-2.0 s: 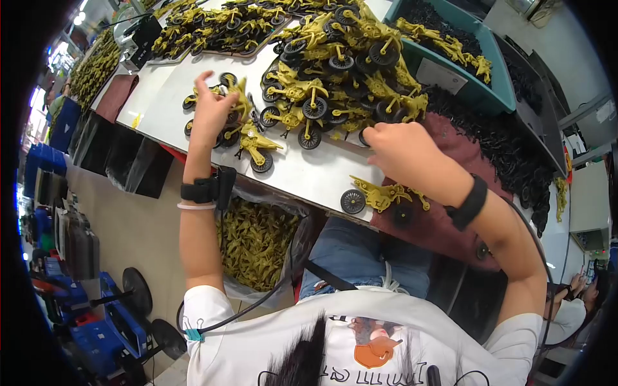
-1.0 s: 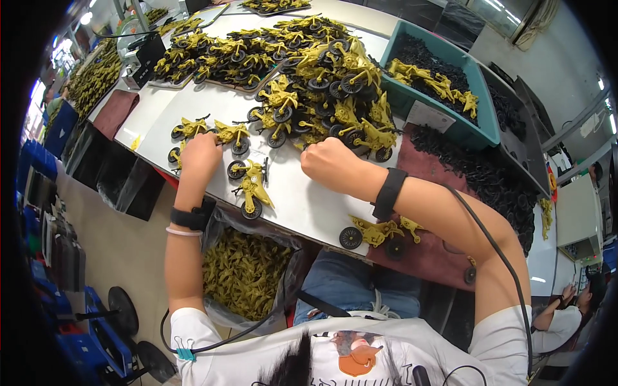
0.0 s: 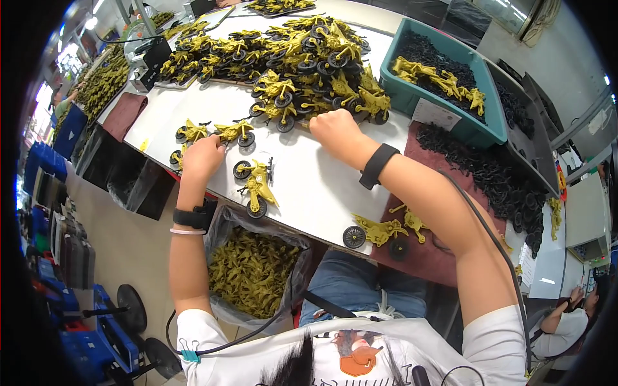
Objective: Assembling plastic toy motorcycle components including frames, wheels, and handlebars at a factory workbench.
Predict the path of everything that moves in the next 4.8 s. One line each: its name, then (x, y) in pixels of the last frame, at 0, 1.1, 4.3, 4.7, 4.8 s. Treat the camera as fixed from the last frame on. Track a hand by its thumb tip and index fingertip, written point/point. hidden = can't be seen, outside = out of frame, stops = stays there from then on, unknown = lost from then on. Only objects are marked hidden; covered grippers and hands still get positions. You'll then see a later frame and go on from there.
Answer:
assembled yellow toy motorcycle: (257, 184) (257, 184) (346, 185) (345, 192) (345, 192)
assembled yellow toy motorcycle: hidden (380, 130) (364, 152) (363, 157) (364, 159)
left hand: (223, 147)/(215, 148) (250, 164)/(237, 141) (335, 190)/(351, 161) (348, 158)/(368, 149) (351, 161)/(363, 147)
right hand: (323, 135)/(323, 136) (401, 157)/(390, 135) unknown

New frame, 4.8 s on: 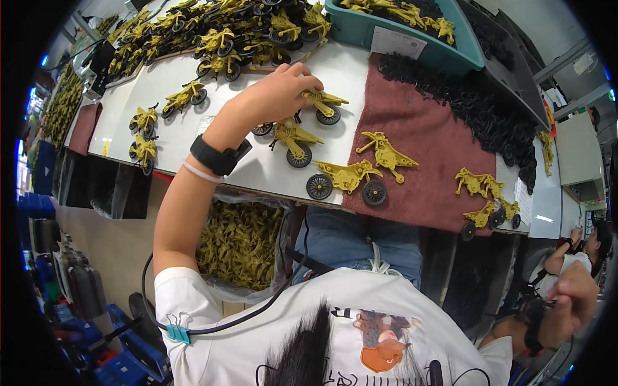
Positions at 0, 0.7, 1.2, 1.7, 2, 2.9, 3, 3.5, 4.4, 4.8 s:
assembled yellow toy motorcycle: (322, 100) (324, 84) stops
assembled yellow toy motorcycle: (183, 97) (188, 96) (210, 152) (269, 134) (290, 142) stops
assembled yellow toy motorcycle: (144, 119) (144, 119) (144, 119) (144, 119) (147, 117) (242, 107) (242, 107) (242, 107) (242, 107) (255, 100)
assembled yellow toy motorcycle: (143, 152) (143, 152) (143, 152) (143, 152) (143, 152) (143, 152) (143, 152) (187, 144) (208, 144) (208, 144)
left hand: (308, 105)/(319, 88) (191, 98)/(188, 87) (206, 164)/(215, 145) (248, 127)/(252, 111) (154, 115)/(153, 104) (171, 87)/(167, 83) (147, 112)/(141, 104) (195, 135)/(176, 134) (251, 119)/(253, 91) (254, 120)/(252, 92)
right hand: (559, 304)/(562, 287) (535, 260)/(534, 250) (531, 253)/(530, 245) (532, 244)/(530, 237) (532, 241)/(532, 234) (535, 238)/(532, 233) (534, 238)/(531, 232) (530, 233)/(527, 228) (506, 232)/(506, 225) (503, 235)/(502, 230)

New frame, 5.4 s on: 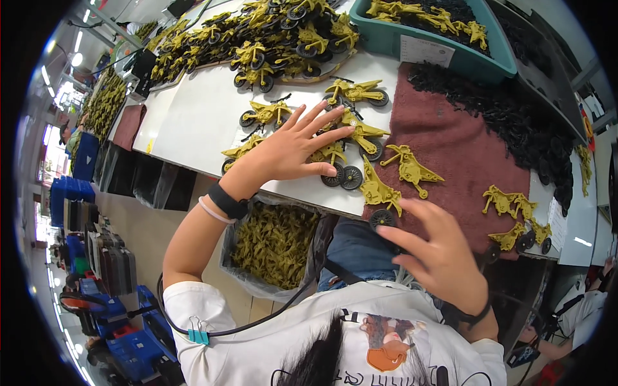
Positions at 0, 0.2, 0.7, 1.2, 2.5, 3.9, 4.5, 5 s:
assembled yellow toy motorcycle: (359, 130) (359, 130) (361, 133) (329, 128) hidden (338, 128) stops
assembled yellow toy motorcycle: (355, 93) (355, 93) (355, 93) (314, 90) stops
assembled yellow toy motorcycle: (329, 156) (329, 156) (333, 156) (314, 163) (313, 158) stops
yellow motorcycle frame with black wheels: (377, 191) (374, 190) (389, 192) (443, 207) (428, 197) stops
black toy handlebar: hidden hidden hidden hidden hidden (535, 232) (493, 197) (444, 182)
right hand: (400, 261)/(389, 230) (379, 249)/(369, 219) (401, 240)/(398, 212) (456, 256)/(456, 230) (533, 189)/(530, 169) (533, 241)/(523, 220) (492, 209)/(495, 196) (447, 188)/(453, 182)

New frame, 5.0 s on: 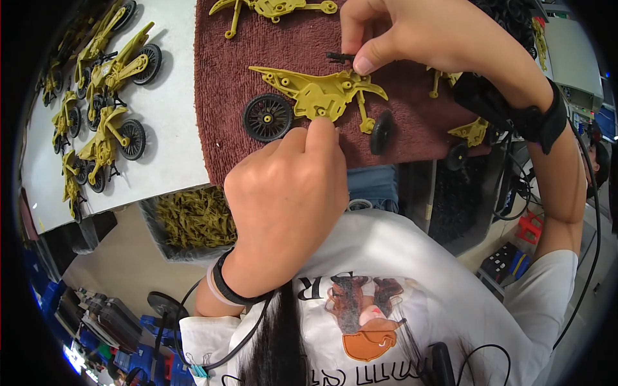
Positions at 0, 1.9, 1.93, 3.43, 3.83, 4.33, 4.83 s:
yellow motorcycle frame with black wheels: (322, 96) (339, 94) (336, 94) (326, 97) stops
black toy handlebar: (344, 59) (357, 56) stops
left hand: (328, 136)/(313, 155) (305, 132)/(324, 78) (301, 132)/(320, 78) (108, 89)/(108, 68) (115, 68)/(117, 47) outside outside
right hand: (353, 68)/(362, 54) (387, 150)/(388, 114) (399, 153)/(401, 116) outside outside outside outside

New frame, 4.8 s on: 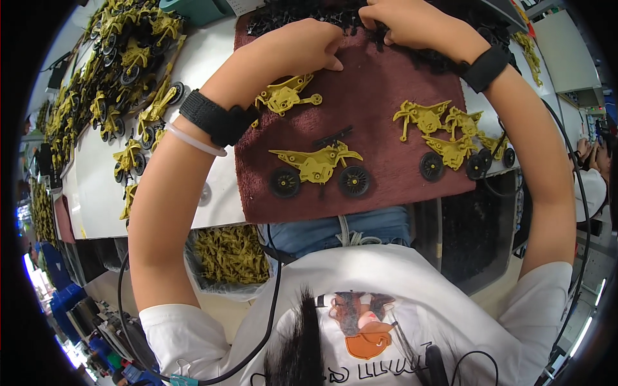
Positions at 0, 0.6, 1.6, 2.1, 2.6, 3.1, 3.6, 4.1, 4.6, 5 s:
yellow motorcycle half shell: (284, 96) (284, 96) (241, 61) (288, 153) (275, 161) (312, 171) (317, 162) (312, 161) stops
left hand: (334, 62)/(327, 49) (276, 28)/(278, 17) (252, 115)/(250, 62) (273, 195)/(274, 143) (255, 195)/(260, 155) (295, 195)/(296, 161) (295, 181)/(296, 149) (289, 180)/(293, 145) stops
right hand: (385, 35)/(376, 24) (318, 63)/(308, 46) (447, 73)/(411, 33) (458, 164)/(445, 131) (438, 226)/(429, 187) (345, 189)/(327, 153) (352, 178)/(336, 152) (343, 181)/(333, 153) (339, 176)/(335, 149) (340, 180)/(335, 157)

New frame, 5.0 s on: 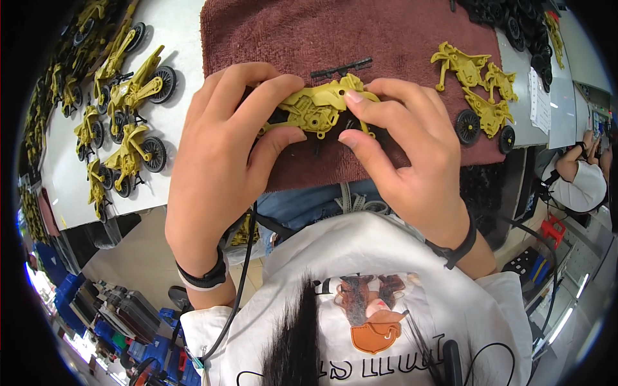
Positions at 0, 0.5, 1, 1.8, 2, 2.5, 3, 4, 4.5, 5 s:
yellow motorcycle frame with black wheels: (315, 112) (311, 115) (308, 119) (327, 121) (330, 120) (335, 121) (342, 133) (366, 144) (360, 119) (70, 162)
yellow motorcycle half shell: (315, 107) (312, 110) (307, 114) (325, 116) (328, 116) (333, 117) (340, 136) (362, 150) (370, 127) (71, 165)
black toy handlebar: (341, 68) (345, 73) (344, 75) (344, 74) (345, 77) (341, 76) (364, 92) (450, 117) (437, 135) hidden
left hand: (281, 132)/(292, 85) (280, 133)/(289, 93) (276, 137)/(285, 95) (305, 149)/(302, 100) (306, 148)/(303, 104) (313, 147)/(310, 107) (307, 152)/(278, 121) (352, 189)/(323, 122) (335, 166)/(319, 104) (55, 191)/(40, 181)
right hand: (356, 135)/(354, 103) (351, 124)/(353, 113) (342, 128)/(355, 104) (363, 125)/(377, 84) (365, 116)/(378, 86) (372, 112)/(378, 90) (371, 134)/(409, 64) (407, 163)/(405, 108) (383, 168)/(383, 100) (395, 183)/(407, 121)

